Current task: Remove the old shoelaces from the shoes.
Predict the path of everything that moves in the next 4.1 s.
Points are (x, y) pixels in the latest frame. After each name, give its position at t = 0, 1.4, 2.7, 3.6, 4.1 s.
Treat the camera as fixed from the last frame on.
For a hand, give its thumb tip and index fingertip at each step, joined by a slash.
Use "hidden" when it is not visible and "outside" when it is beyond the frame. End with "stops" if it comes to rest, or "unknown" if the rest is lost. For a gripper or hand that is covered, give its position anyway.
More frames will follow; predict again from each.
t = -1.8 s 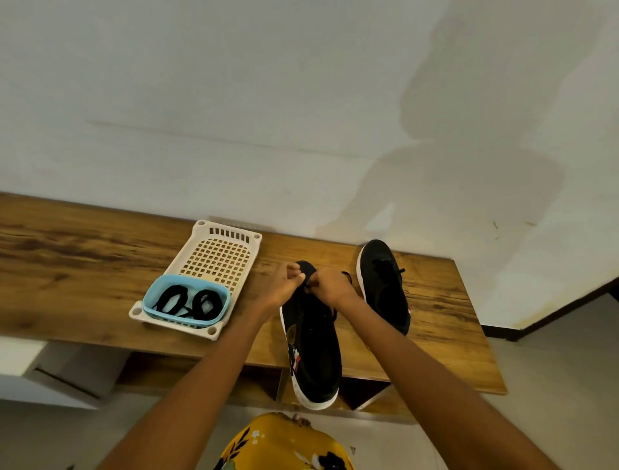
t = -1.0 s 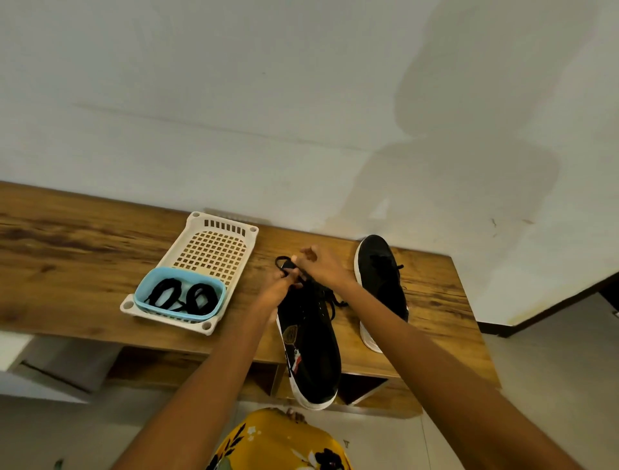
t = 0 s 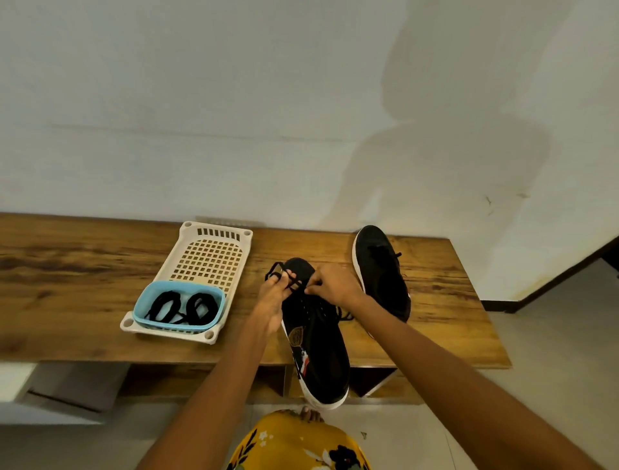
black shoelace: (295, 284) (261, 268) (316, 266) (314, 270) (303, 269)
left hand: (289, 273)/(295, 272) (272, 289)/(255, 279) (336, 236)/(333, 241) (292, 280)/(287, 287) (299, 248)/(305, 262)
right hand: (305, 291)/(306, 291) (317, 294)/(306, 283) (301, 284)/(300, 276) (307, 230)/(309, 241) (286, 274)/(288, 285)

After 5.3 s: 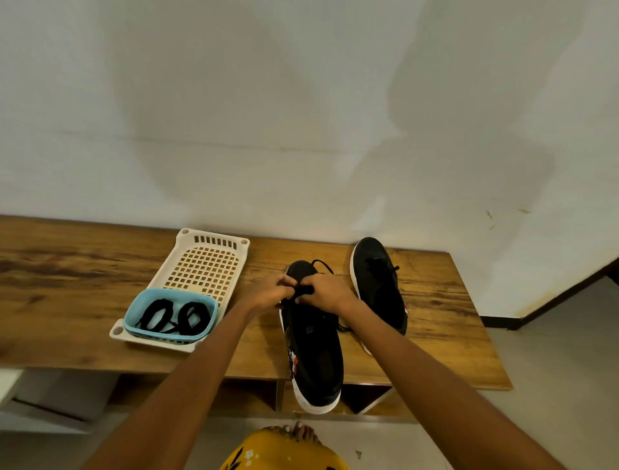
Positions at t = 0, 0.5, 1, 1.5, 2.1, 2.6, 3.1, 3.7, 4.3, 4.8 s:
black shoelace: (308, 288) (341, 280) (327, 286) (337, 288) (330, 287) (327, 288) (328, 290) (328, 271) (317, 281) (320, 287)
left hand: (291, 294)/(298, 286) (293, 298)/(299, 292) (312, 286)/(305, 305) (312, 293)/(305, 298) (317, 281)/(311, 287) (310, 289)/(312, 284) (302, 297)/(306, 289) (304, 293)/(304, 291) (301, 294)/(300, 282) (297, 289)/(301, 279)
right hand: (297, 296)/(301, 292) (353, 225)/(350, 229) (318, 293)/(327, 302) (342, 254)/(337, 257) (336, 280)/(342, 269) (321, 257)/(321, 266) (324, 261)/(321, 267) (338, 230)/(335, 236) (308, 298)/(315, 297) (320, 272)/(322, 281)

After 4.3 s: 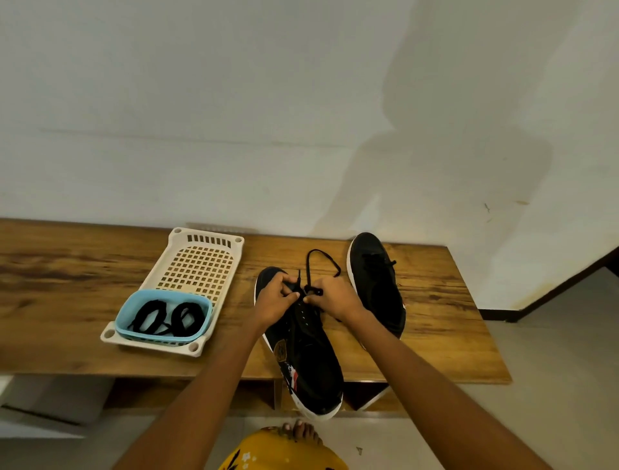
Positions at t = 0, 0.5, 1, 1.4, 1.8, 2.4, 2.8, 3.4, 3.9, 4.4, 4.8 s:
black sneaker with white sole: (300, 342) (298, 337) (290, 322) (293, 324) (292, 321) (292, 321) (292, 321) (292, 321) (290, 319) (288, 295) (288, 281)
black shoelace: (313, 278) (316, 284) (318, 277) (319, 277) (390, 219) (478, 295) (452, 308) (440, 321) (451, 323) stops
left hand: (297, 293)/(296, 280) (294, 288)/(298, 277) (290, 276)/(298, 263) (298, 279)/(308, 253) (402, 234)/(401, 237) (465, 258)/(479, 272) (461, 311)/(463, 296) (438, 286)/(432, 298) (316, 327)/(293, 295) (276, 301)/(276, 273) (307, 287)/(306, 262)
right hand: (304, 296)/(312, 295) (316, 269)/(318, 278) (326, 297)/(325, 283) (321, 290)/(324, 288) (397, 197)/(392, 198) (503, 323)/(479, 316) (454, 314)/(447, 309) (464, 295)/(448, 300) (323, 326)/(337, 308) (309, 302)/(309, 305) (319, 285)/(318, 279)

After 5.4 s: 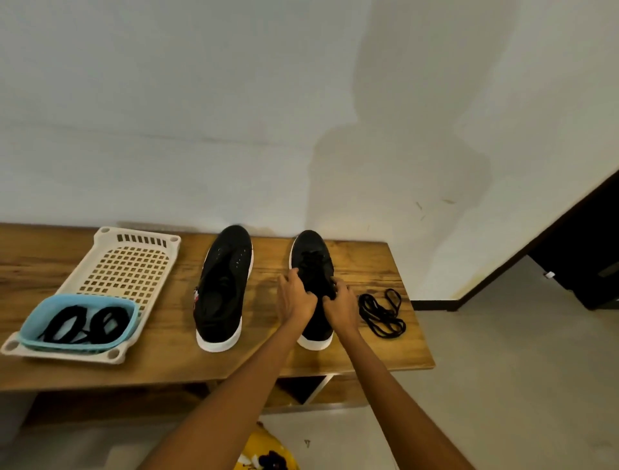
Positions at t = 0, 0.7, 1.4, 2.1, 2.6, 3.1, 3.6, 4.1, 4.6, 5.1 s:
black sneaker with white sole: (312, 288) (269, 349) (267, 353) (267, 353) (270, 350) (269, 353) (270, 347) stops
black shoelace: (312, 265) (312, 265) (276, 321) (304, 316) (308, 323) (274, 318) (270, 324) (276, 323) stops
left hand: (308, 293)/(297, 269) (260, 355)/(248, 337) (262, 312)/(268, 312) (247, 329)/(229, 298) (279, 333)/(273, 309) (264, 309)/(272, 281) (271, 333)/(272, 324) (273, 333)/(273, 323) (273, 331)/(278, 324) (274, 334)/(275, 330)
right hand: (326, 296)/(333, 276) (283, 358)/(291, 338) (277, 346)/(280, 329) (300, 283)/(290, 298) (310, 298)/(303, 310) (268, 329)/(269, 318) (266, 326)/(274, 340) (280, 331)/(280, 328) (285, 329)/(279, 334) (300, 324)/(290, 340)

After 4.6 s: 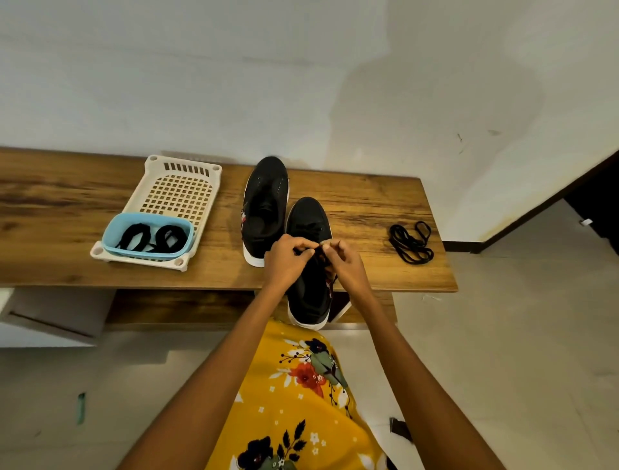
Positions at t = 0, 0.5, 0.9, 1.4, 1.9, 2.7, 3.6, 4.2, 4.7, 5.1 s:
black shoelace: (317, 247) (316, 248) (315, 246) (315, 254) (310, 250) (330, 272) (313, 239) (352, 168) (338, 243) (333, 251)
left hand: (314, 247)/(318, 242) (314, 251)/(315, 247) (313, 247)/(318, 241) (297, 243)/(304, 248) (308, 223)/(308, 233) (271, 218)/(276, 218) (307, 248)/(312, 248) (264, 172)/(277, 170) (316, 251)/(314, 231) (322, 246)/(319, 242)
right hand: (325, 245)/(319, 250) (339, 241)/(331, 254) (322, 249)/(318, 242) (344, 248)/(340, 251) (307, 258)/(313, 257) (386, 228)/(383, 231) (310, 241)/(326, 261) (410, 184)/(406, 189) (342, 239)/(349, 235) (333, 263)/(349, 249)

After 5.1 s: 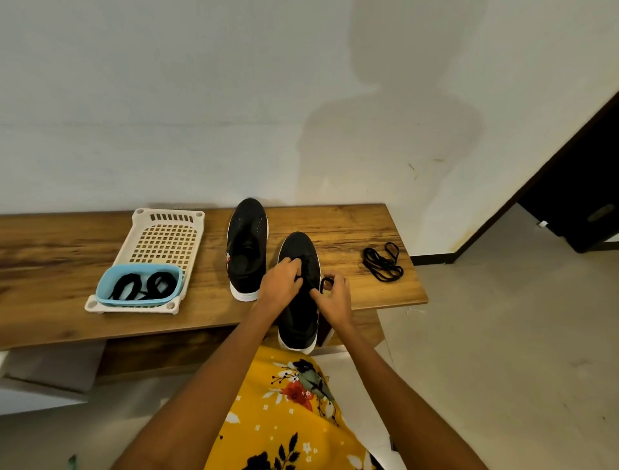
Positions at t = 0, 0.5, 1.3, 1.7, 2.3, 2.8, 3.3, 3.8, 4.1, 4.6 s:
black shoelace: (311, 278) (297, 271) (284, 260) (297, 226) (315, 209) (307, 256) (320, 260) (327, 254) (322, 255) (332, 267)
left hand: (301, 275)/(298, 272) (280, 259)/(281, 266) (279, 249)/(288, 253) (301, 281)/(301, 269) (289, 277)/(295, 268) (292, 278)/(289, 264) (286, 282)/(297, 269) (348, 229)/(344, 231) (299, 257)/(305, 266) (299, 276)/(302, 258)
right hand: (312, 289)/(325, 275) (298, 273)/(301, 266) (297, 279)/(294, 274) (299, 215)/(298, 219) (331, 191)/(327, 191) (318, 267)/(320, 247) (334, 255)/(325, 270) (296, 276)/(295, 280) (314, 262)/(310, 269) (351, 233)/(344, 235)

